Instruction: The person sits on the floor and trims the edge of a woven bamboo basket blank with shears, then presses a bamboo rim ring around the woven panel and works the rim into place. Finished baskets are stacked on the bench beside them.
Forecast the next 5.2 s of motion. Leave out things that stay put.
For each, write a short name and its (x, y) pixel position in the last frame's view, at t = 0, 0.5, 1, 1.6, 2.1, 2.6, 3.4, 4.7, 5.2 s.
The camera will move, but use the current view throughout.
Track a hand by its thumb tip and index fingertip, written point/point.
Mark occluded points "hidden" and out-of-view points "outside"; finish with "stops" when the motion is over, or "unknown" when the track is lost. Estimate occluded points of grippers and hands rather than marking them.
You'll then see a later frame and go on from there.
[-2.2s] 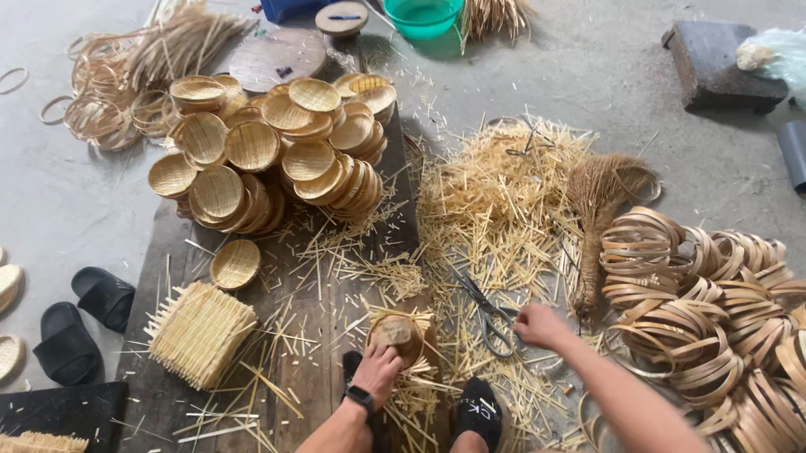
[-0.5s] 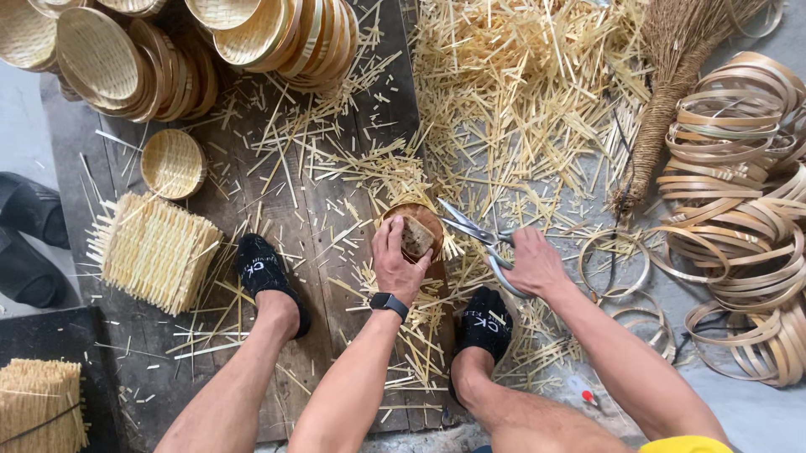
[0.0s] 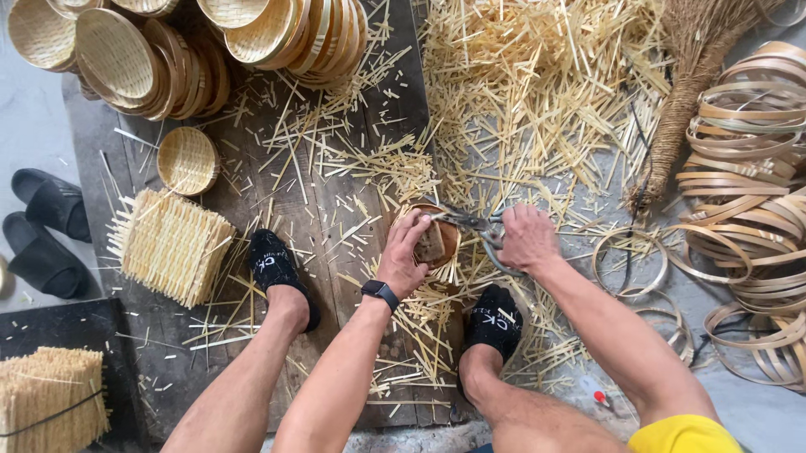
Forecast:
large metal shears: (481, 225) (487, 224) (480, 219) (479, 219) (478, 219) (472, 217) (519, 197) (530, 188) (530, 188)
round wooden mold with block handle: (428, 238) (421, 236) (422, 238) (413, 235) (415, 235) (421, 235) (422, 242) (430, 253) (444, 253)
small woven bamboo basket: (427, 234) (420, 236) (420, 235) (413, 234) (417, 233) (420, 233) (423, 241) (431, 254) (429, 237)
left hand: (425, 265)/(428, 218) (428, 256)/(417, 221) (410, 260)/(420, 229) (425, 260)/(429, 235) (421, 251)/(394, 218) (415, 258)/(423, 219) (422, 265)/(415, 225) (409, 267)/(414, 264) (419, 250)/(415, 235)
right hand: (497, 238)/(521, 225) (508, 226)/(518, 226) (497, 226)/(514, 217) (506, 215)/(512, 216) (496, 231)/(514, 218) (487, 236)/(513, 216) (524, 225)/(552, 217) (455, 260)/(456, 263) (462, 241)/(454, 251)

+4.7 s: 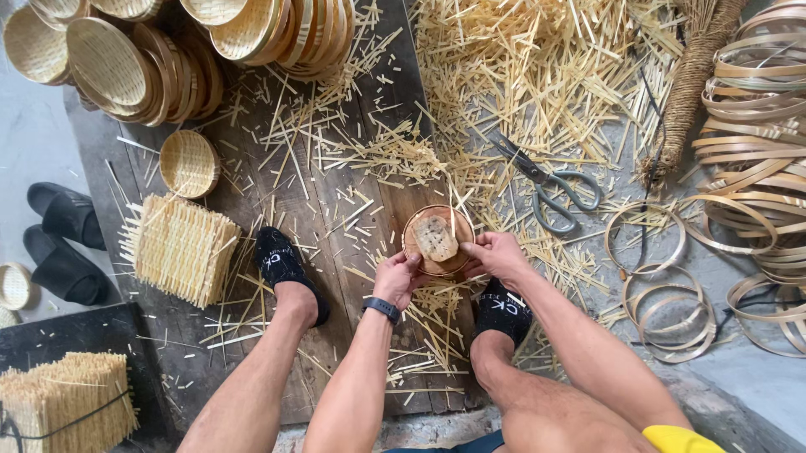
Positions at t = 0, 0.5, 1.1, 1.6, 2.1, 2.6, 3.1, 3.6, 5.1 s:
round wooden mold with block handle: (437, 239) (450, 238) (464, 230) (440, 228) (412, 222) (401, 223) (401, 223) hidden hidden
small woven bamboo basket: (438, 240) (434, 222) (384, 247) hidden hidden hidden hidden hidden hidden
woven bamboo basket blank: (180, 247) (180, 247) (180, 247) (180, 247) (180, 247) (170, 223) (151, 175) (405, 229) (391, 241)
left hand: (416, 254)/(422, 251) (424, 237)/(418, 221) (374, 202)/(375, 220) (402, 201)/(417, 220) (403, 220)/(388, 205) (191, 226)/(193, 228) (172, 210)/(173, 207) (369, 244)/(334, 235) (394, 226)/(410, 209)
right hand: (463, 245)/(463, 248) (467, 225)/(460, 235) (479, 221)/(470, 222) (461, 221)/(442, 216) (443, 215)/(426, 210) (465, 233)/(466, 234) (464, 214)/(458, 219) (429, 230)/(438, 223) (480, 247)/(475, 201)

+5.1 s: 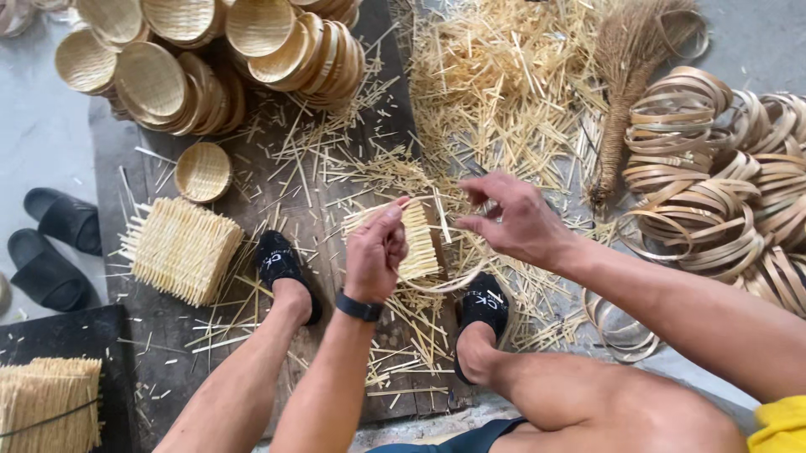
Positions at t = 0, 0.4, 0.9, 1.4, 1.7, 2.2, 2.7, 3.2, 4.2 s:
thin bamboo rim ring: (438, 247) (434, 263) (381, 202) (384, 236) (384, 230) (394, 243) (390, 244) (395, 242) (398, 244)
left hand: (395, 214)/(408, 204) (367, 180)/(393, 231) (330, 190)/(361, 197) (345, 198)/(341, 220) (338, 202)/(343, 219) (362, 247)/(356, 244) (360, 245)/(354, 241) (363, 248)/(358, 244) (384, 221)/(381, 213)
right hand: (464, 224)/(461, 189) (407, 233)/(388, 219) (415, 154)/(400, 159) (406, 182)/(426, 211) (423, 182)/(415, 208) (422, 234)/(426, 229) (417, 234)/(421, 230) (419, 232)/(424, 227) (405, 268)/(406, 283)

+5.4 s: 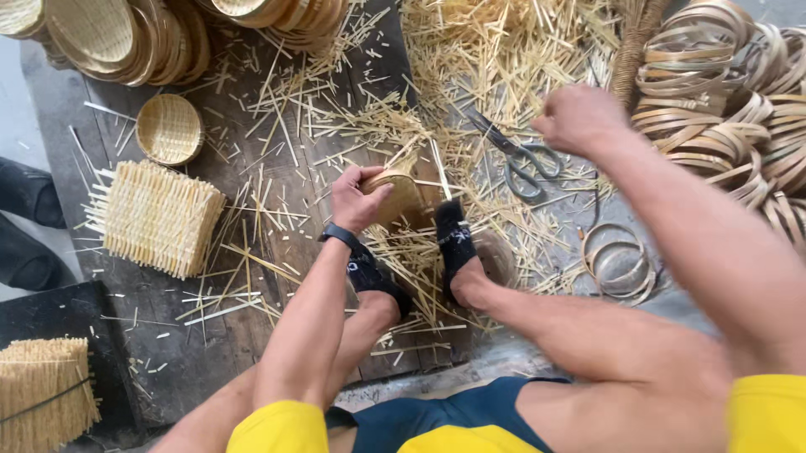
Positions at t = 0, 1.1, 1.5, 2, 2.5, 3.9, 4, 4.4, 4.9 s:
large metal shears: (513, 151) (480, 177) (472, 194) (460, 182) (457, 180) (475, 184) (484, 187) (463, 187) (467, 180)
round wooden mold with block handle: hidden (400, 190) (404, 193) (415, 198) (409, 201) (405, 201) (404, 197) (411, 201) (409, 202)
woven bamboo basket blank: (395, 194) (403, 183) (402, 186) (415, 192) (409, 195) (404, 192) (403, 189) (409, 194) (410, 196)
thin bamboo rim ring: (395, 191) (402, 186) (401, 189) (414, 196) (408, 199) (404, 196) (402, 193) (408, 197) (408, 200)
left hand: (388, 187)/(379, 177) (421, 203)/(380, 173) (422, 209)/(390, 182) (420, 219)/(411, 182) (413, 225)/(416, 190) (419, 217)/(398, 192) (420, 208)/(393, 188) (427, 212)/(404, 192) (415, 225)/(412, 197)
right hand: (529, 126)/(549, 126) (462, 201)/(465, 212) (474, 217)/(493, 206) (480, 196)/(498, 184) (487, 181)/(492, 183) (466, 205)/(484, 208) (484, 211)/(501, 199) (484, 197)/(494, 196) (481, 190)/(491, 183)

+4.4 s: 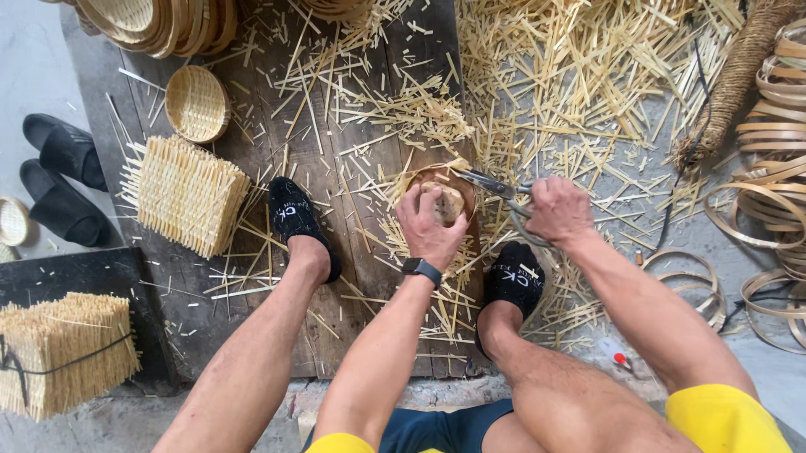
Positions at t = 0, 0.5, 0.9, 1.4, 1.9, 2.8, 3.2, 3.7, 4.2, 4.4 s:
large metal shears: (506, 191) (512, 185) (507, 186) (493, 187) (489, 185) (562, 144) stops
round wooden mold with block handle: (443, 201) (441, 203) (432, 201) (441, 208) (437, 208) (441, 216) (451, 225) (442, 215) (452, 210) (478, 206)
woven bamboo basket blank: (441, 198) (441, 201) (433, 199) (440, 205) (436, 206) (439, 213) (451, 228) (443, 216) (443, 190) (417, 204)
thin bamboo rim ring: (441, 198) (441, 201) (433, 199) (440, 205) (436, 206) (439, 210) (451, 225) (443, 216) (443, 190) (417, 204)
left hand: (460, 215)/(437, 191) (445, 229)/(445, 198) (441, 223)/(418, 181) (428, 227)/(442, 191) (451, 227)/(439, 190) (427, 185)/(425, 176) (431, 191)/(432, 187) (421, 235)/(425, 229) (426, 180)/(433, 184) (400, 163)/(404, 177)
right hand: (532, 200)/(544, 199) (529, 192)/(543, 184) (525, 192)/(538, 182) (515, 202)/(541, 187) (523, 189)/(534, 182) (519, 202)/(530, 178) (475, 198)/(472, 207) (471, 217)/(476, 225) (458, 196)/(456, 214) (502, 189)/(478, 194)

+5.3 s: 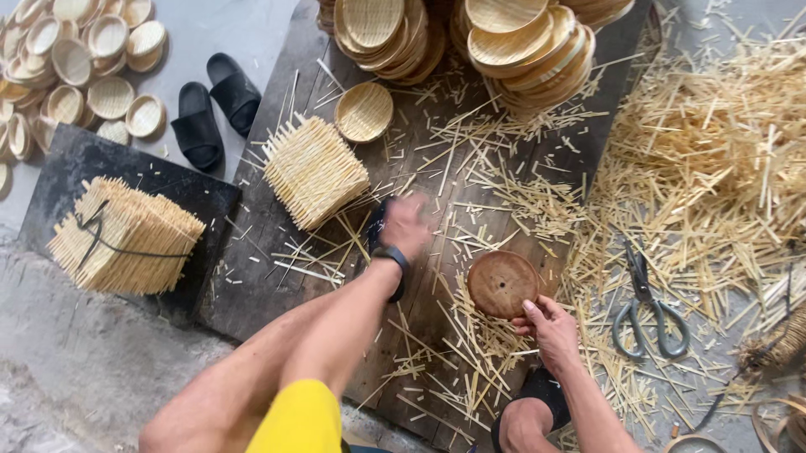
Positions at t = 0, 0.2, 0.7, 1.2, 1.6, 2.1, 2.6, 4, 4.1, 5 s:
square woven bamboo panel: (314, 169) (313, 161) (341, 206) (425, 173) (508, 287) (508, 301) stops
square woven bamboo panel: hidden hidden (327, 166) (332, 193) stops
thin bamboo rim ring: hidden hidden hidden hidden outside outside outside outside outside (533, 316)
left hand: (426, 228)/(428, 206) (328, 197)/(317, 179) (331, 210)/(331, 205) (420, 216)/(417, 221) (468, 292)/(453, 263) (454, 293)/(447, 284) (419, 268)/(400, 246) (546, 257)/(545, 318) (561, 256)/(564, 310) (486, 234)/(485, 236)
right hand: (529, 304)/(526, 298) (536, 315)/(528, 319) (545, 311)/(534, 313) (570, 306)/(546, 303) (528, 309)/(533, 305) (521, 319)/(532, 312) outside (561, 331)/(568, 327) (569, 312)/(577, 307) (572, 286)/(571, 279)

